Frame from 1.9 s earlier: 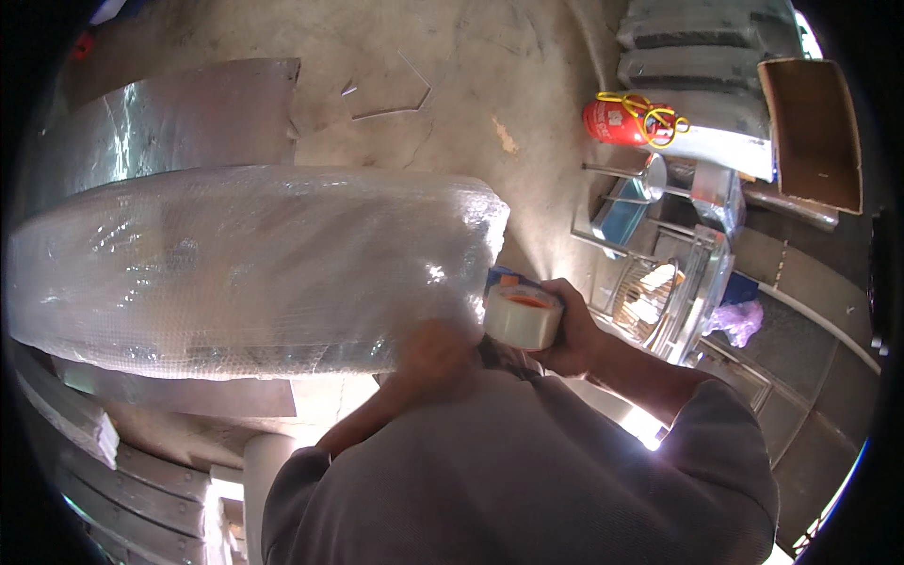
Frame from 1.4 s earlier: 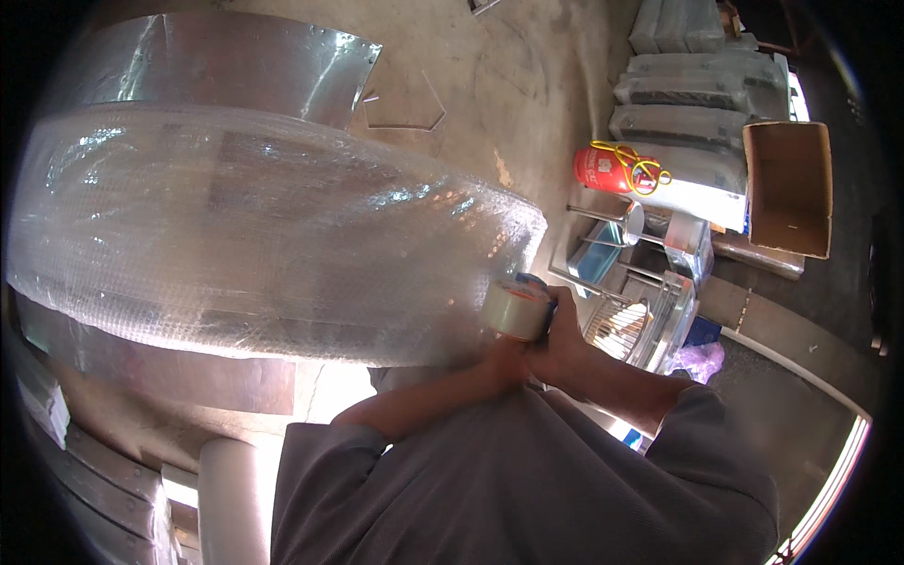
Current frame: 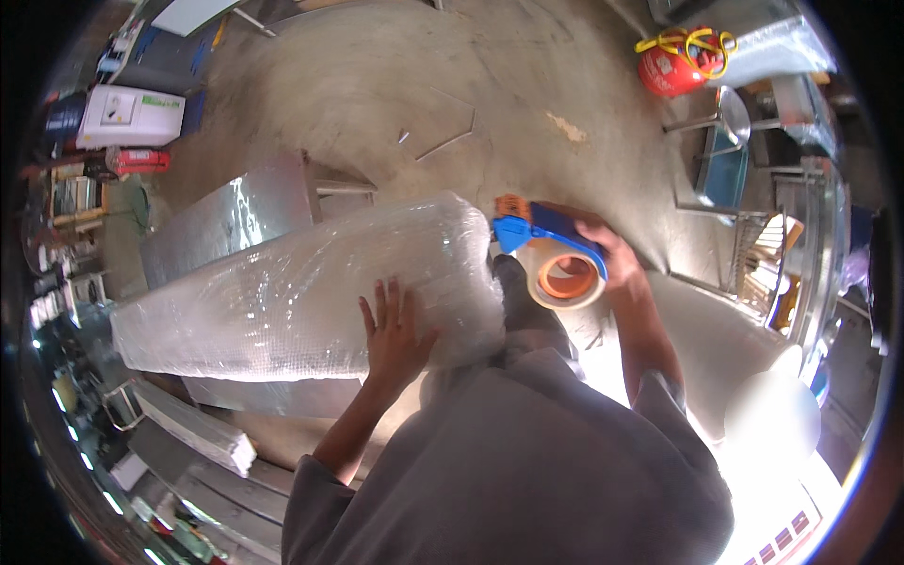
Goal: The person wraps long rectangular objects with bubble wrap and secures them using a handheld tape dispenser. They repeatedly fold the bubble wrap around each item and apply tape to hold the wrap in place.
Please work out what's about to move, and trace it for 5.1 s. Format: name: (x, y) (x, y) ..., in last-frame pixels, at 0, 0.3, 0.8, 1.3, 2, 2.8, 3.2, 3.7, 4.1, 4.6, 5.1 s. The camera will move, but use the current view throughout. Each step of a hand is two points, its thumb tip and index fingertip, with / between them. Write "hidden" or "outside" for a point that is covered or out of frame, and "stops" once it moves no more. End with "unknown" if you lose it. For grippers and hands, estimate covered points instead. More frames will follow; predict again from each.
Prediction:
blue and orange tape dispenser: (554, 254) (559, 288) (529, 225) (505, 245) (537, 314) (416, 366) (392, 375) (440, 404) (479, 416) (440, 289) (449, 344)
long bubble-wrapped rectangular item: (314, 297) (336, 296) (336, 296) (341, 310) (394, 300) (374, 321) (349, 316) (318, 305) (324, 285) (324, 285) (380, 277)
left hand: (439, 322)/(417, 289) (491, 264)/(499, 265) (446, 172)/(442, 179) (358, 222)/(347, 206) (479, 323)/(480, 313) (481, 298)/(490, 285) (465, 335)/(493, 314) (404, 372)/(418, 349) (459, 369)/(469, 366) (418, 125)/(417, 130) (428, 209)/(428, 212)
right hand: (572, 222)/(537, 212) (583, 307)/(562, 270) (550, 228)/(537, 220) (507, 220)/(504, 244) (548, 289)/(534, 308) (440, 360)/(413, 362) (406, 363)/(389, 371) (443, 409)/(451, 392) (485, 436)/(497, 400) (443, 314)/(460, 316) (451, 355)/(467, 361)

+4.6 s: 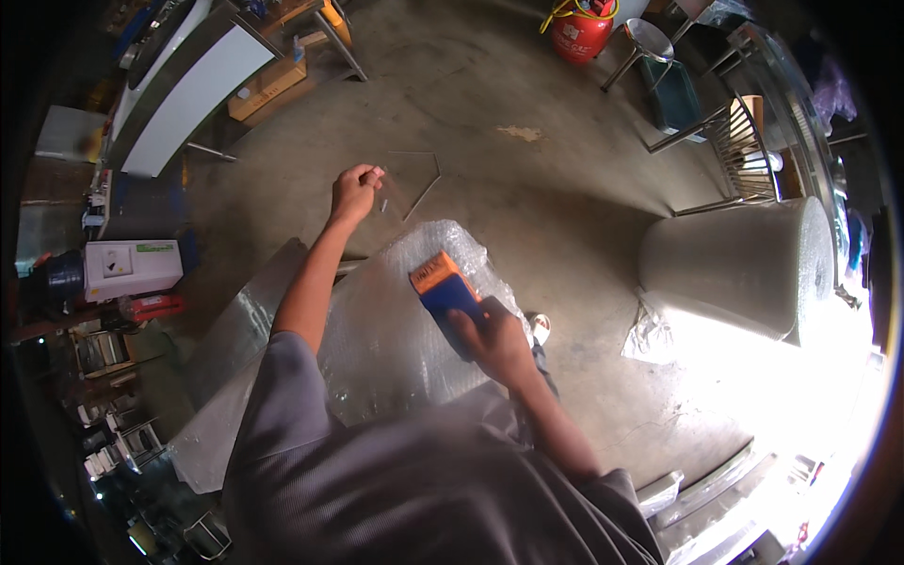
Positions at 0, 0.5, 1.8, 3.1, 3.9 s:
blue and orange tape dispenser: (449, 299) (482, 353) (460, 304) (402, 227) (461, 148)
long bubble-wrapped rectangular item: (360, 339) (402, 324) (410, 333) (333, 323) (329, 426)
left hand: (379, 176)/(381, 181) (422, 249)/(424, 253) (428, 262)/(395, 228) (446, 263)/(400, 255) (445, 225)/(424, 238)
right hand: (459, 319)/(479, 319) (487, 360)/(507, 364) (469, 317)/(462, 301) (409, 219)/(400, 228) (455, 155)/(466, 154)

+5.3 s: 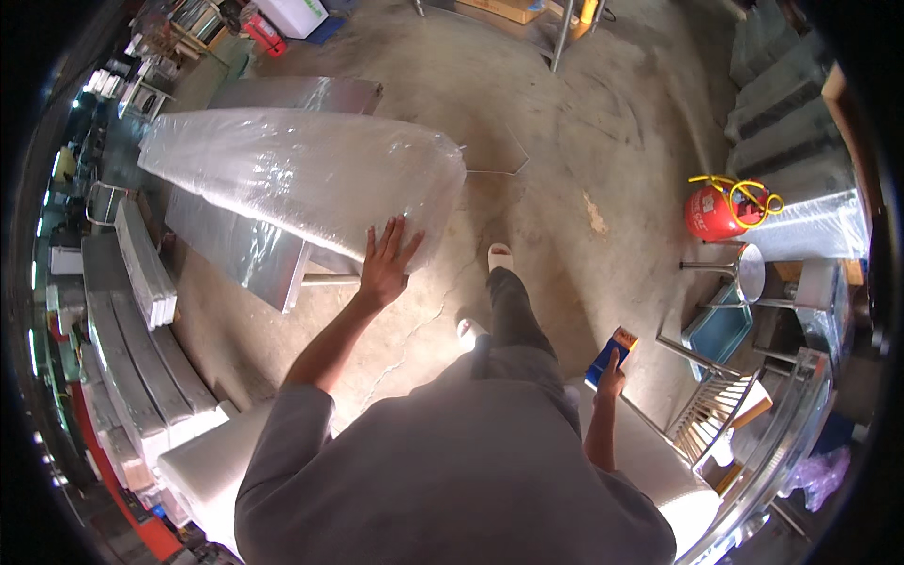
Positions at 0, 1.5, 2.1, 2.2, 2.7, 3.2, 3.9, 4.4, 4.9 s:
blue and orange tape dispenser: (612, 360) (538, 65) (434, 5) (404, 2) (284, 6) (249, 27) (147, 110) (145, 141) (155, 137)
left hand: (407, 267)/(420, 230) (364, 227)/(338, 266) (291, 123)/(271, 143) (283, 96)/(264, 109) (225, 76)/(216, 88) (197, 16)/(204, 16) (121, 54)/(123, 49) (108, 84)/(106, 85) (144, 122)/(143, 126)
right hand: (615, 346)/(600, 363) (533, 61)/(539, 77) (426, 3)/(437, 15) outside/(408, 10) (284, 5)/(287, 8) (244, 27)/(252, 27) (147, 108)/(150, 111) (149, 133)/(144, 144) (134, 154)/(135, 158)

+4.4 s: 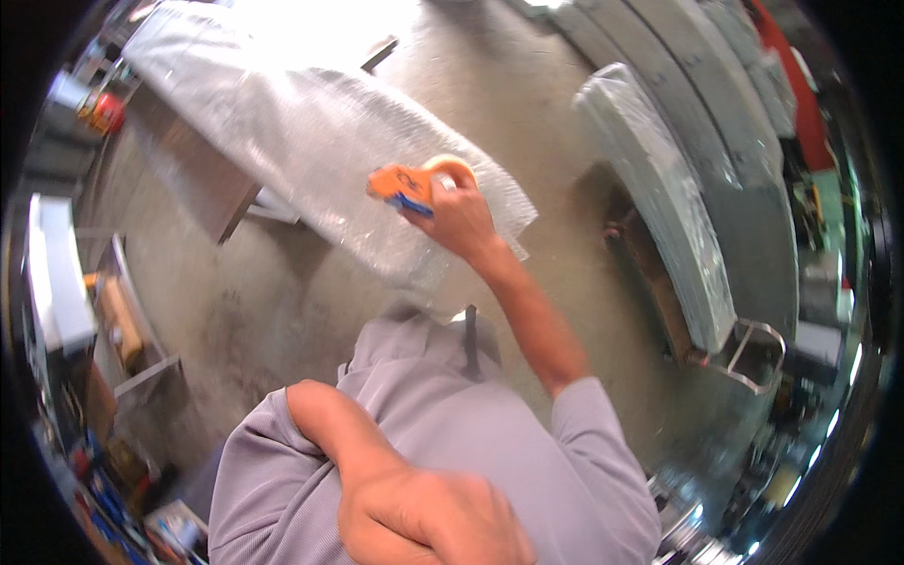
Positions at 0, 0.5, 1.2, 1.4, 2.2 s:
blue and orange tape dispenser: (421, 188) (361, 168) stops
left hand: outside (453, 291)/(448, 266) (466, 273)/(471, 234) (389, 294)/(368, 272) (450, 297)/(404, 295)
right hand: (405, 211)/(430, 184) (472, 158)/(473, 150) (481, 252)/(466, 251) (505, 260)/(486, 265) (514, 235)/(536, 196)

